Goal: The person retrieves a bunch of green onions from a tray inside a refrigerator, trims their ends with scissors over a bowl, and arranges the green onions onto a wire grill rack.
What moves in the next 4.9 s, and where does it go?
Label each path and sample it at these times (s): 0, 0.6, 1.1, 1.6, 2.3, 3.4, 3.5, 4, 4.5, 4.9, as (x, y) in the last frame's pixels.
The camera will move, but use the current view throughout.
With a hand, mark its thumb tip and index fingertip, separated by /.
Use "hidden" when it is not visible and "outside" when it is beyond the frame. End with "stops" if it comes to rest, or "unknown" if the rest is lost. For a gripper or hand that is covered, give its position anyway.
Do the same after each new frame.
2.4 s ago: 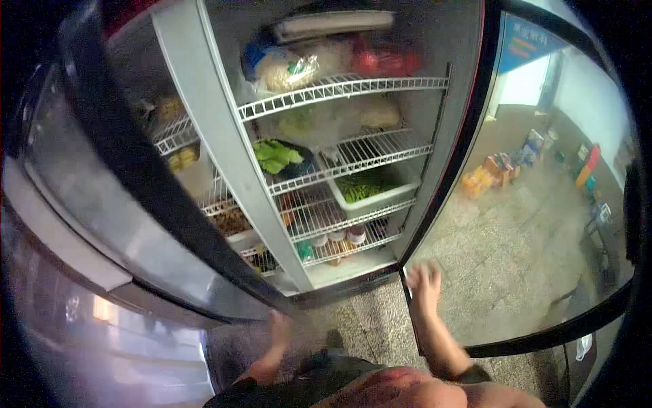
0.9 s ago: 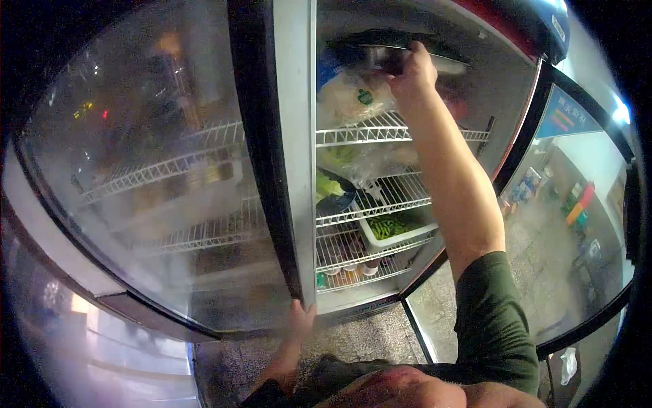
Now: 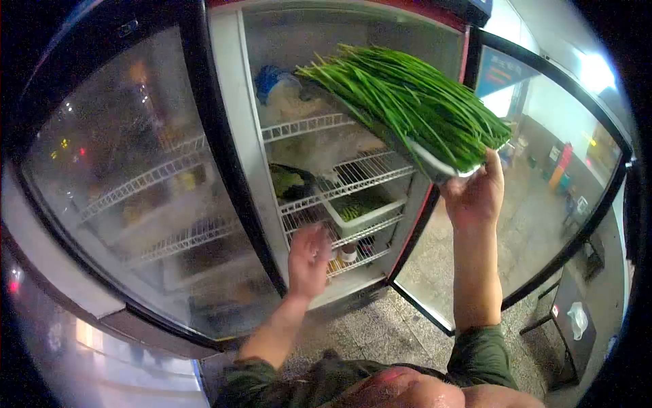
metal tray of green onions: (407, 112) (432, 321) (419, 346) (415, 344) (398, 351) stops
bunch of green onions: hidden hidden hidden hidden hidden (441, 328) (439, 328) (445, 320) (455, 316) (455, 316)
left hand: (327, 242)/(319, 229) (368, 325)/(385, 311) (366, 357)/(374, 341) (368, 351)/(374, 337) (355, 348)/(364, 338) stops
right hand: (482, 144)/(466, 132) (484, 357)/(476, 343) (462, 381)/(452, 367) (486, 318)/(491, 305) (411, 319)/(420, 295) (428, 306)/(426, 295) (423, 309)/(425, 293) (432, 305)/(430, 294) (443, 299)/(441, 296) (444, 296)/(441, 293)

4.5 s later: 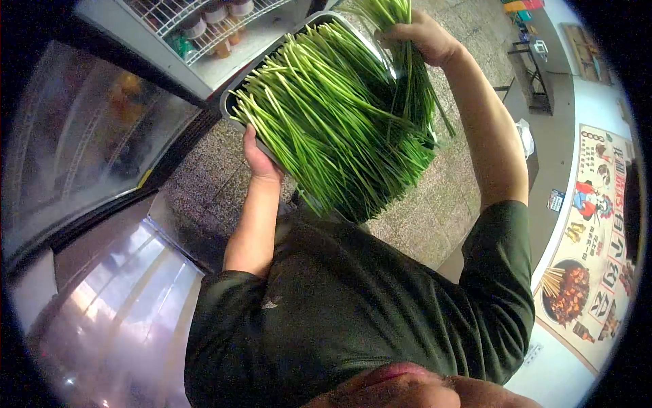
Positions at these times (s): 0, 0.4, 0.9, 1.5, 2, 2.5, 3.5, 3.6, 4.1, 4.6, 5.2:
bunch of green onions: (410, 63) (409, 63) (402, 61) (418, 56) (421, 56) (450, 50) (382, 83) (386, 80) (367, 91) (368, 86) (386, 75)
right hand: (385, 33)/(379, 30) (386, 28)/(379, 25) (378, 30)/(371, 26) (394, 4)/(392, 9) (396, 7)/(385, 8) outside (353, 58)/(354, 40) (355, 54)/(356, 38) (329, 70)/(330, 47) (333, 66)/(328, 51) (355, 58)/(352, 48)

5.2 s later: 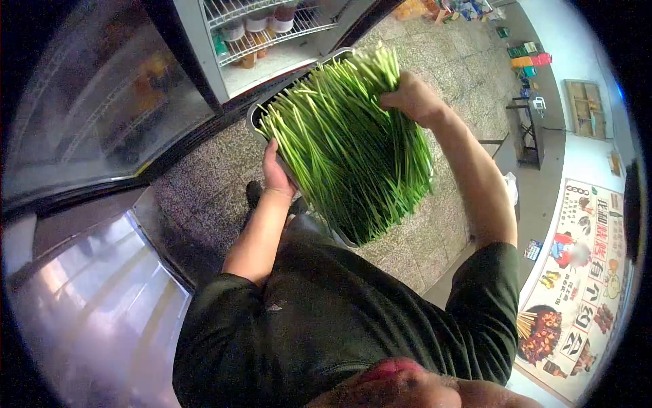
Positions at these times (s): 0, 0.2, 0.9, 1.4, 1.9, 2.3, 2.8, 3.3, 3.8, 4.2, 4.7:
metal tray of green onions: (339, 149) (340, 150) (338, 149) (337, 149) (339, 150) (337, 151) (338, 150) (337, 151) (364, 167) (493, 101) hidden
bunch of green onions: (402, 122) (388, 128) (395, 119) (395, 118) (403, 108) (422, 97) (436, 97) (534, 149) (446, 258) (477, 208) (515, 7)
left hand: (273, 137)/(292, 125) (272, 137)/(292, 126) (274, 135)/(292, 126) (273, 136)/(293, 127) (274, 134)/(294, 124) (275, 133)/(298, 124) (274, 132)/(295, 121) (262, 127)/(286, 116) (231, 112)/(275, 98) outside unknown
right hand: (380, 103)/(379, 93) (366, 104)/(364, 89) (371, 89)/(368, 75) (373, 93)/(371, 78) (386, 74)/(391, 55) (401, 64)/(406, 52) (417, 65)/(424, 59) (559, 107)/(552, 97) (458, 249)/(465, 232) (543, 195)/(540, 166) unknown

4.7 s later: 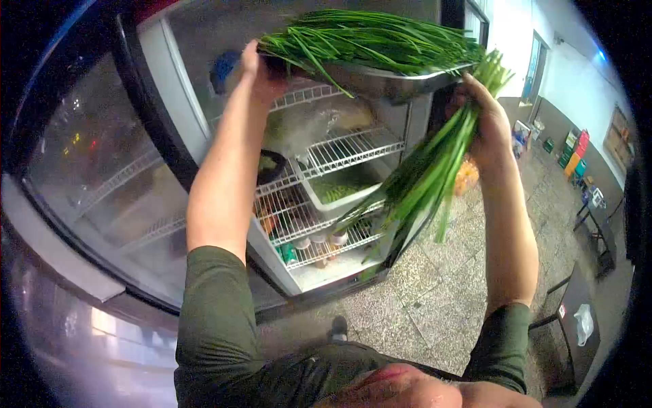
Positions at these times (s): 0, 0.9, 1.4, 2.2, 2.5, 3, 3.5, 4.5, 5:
metal tray of green onions: (372, 56) (314, 32) (315, 40) (311, 28) (296, 28) (312, 29) (363, 27) hidden hidden
bunch of green onions: (443, 153) (345, 83) (354, 89) (334, 68) (351, 78) (436, 123) (498, 174) (568, 246) (568, 229)
black-framed glass refrigerator door: (471, 36) (471, 36) (471, 36) (471, 36) (471, 36) (471, 36) (471, 36) (460, 142) (538, 185)
left hand: (262, 36)/(292, 36) (242, 21)/(245, 24) (262, 22)/(252, 26) (289, 43)/(287, 34) (239, 39)/(235, 34) (254, 43)/(235, 30) (361, 83)/(353, 58) (464, 137)/(459, 133) (540, 242)/(535, 240)
right hand: (466, 77)/(463, 85) (358, 33)/(358, 38) (367, 41)/(364, 46) (342, 24)/(343, 28) (347, 42)/(348, 45) (434, 95)/(433, 96) (498, 156)/(497, 153) (577, 238)/(576, 241) (570, 220)/(569, 220)

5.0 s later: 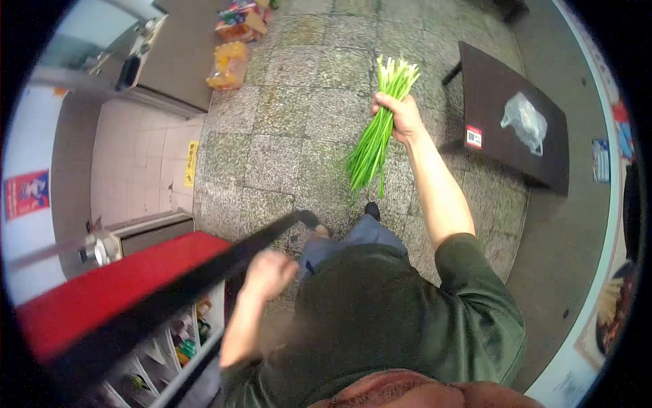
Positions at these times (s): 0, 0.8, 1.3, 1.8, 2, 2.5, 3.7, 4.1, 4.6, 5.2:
bunch of green onions: (381, 124) (226, 229) (197, 237) (210, 200) (214, 161) (180, 62) outside outside outside outside
black-framed glass refrigerator door: (178, 296) (196, 385) (157, 365) (173, 367) (190, 338) hidden hidden hidden hidden hidden
left hand: (295, 264)/(285, 264) (264, 388)/(265, 383) (198, 396)/(203, 386) (171, 382)/(174, 375) (192, 345)/(200, 344) (170, 74)/(173, 72) outside outside outside outside
right hand: (377, 96)/(378, 92) (201, 201)/(203, 201) (172, 215)/(175, 214) (194, 179)/(199, 174) (201, 148)/(207, 140) (173, 64)/(175, 60) outside outside outside outside

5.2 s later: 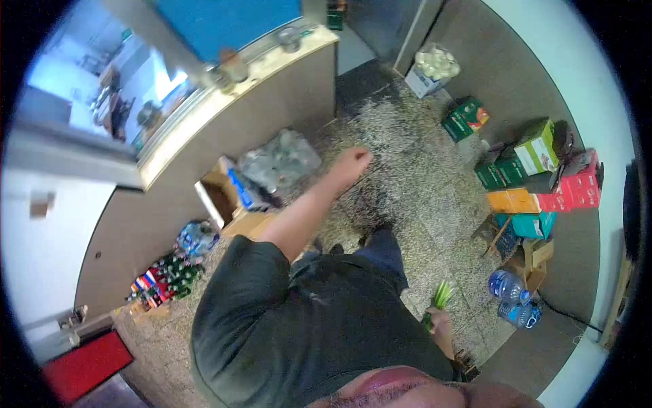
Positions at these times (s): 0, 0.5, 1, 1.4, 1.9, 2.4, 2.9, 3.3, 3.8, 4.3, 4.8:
bunch of green onions: (438, 304) (473, 106) outside outside outside outside outside outside outside outside outside
left hand: (369, 157)/(365, 157) (499, 20)/(502, 26) outside outside outside outside outside outside outside outside outside
right hand: (428, 310)/(430, 306) (473, 115)/(474, 118) outside outside outside outside outside outside outside outside outside

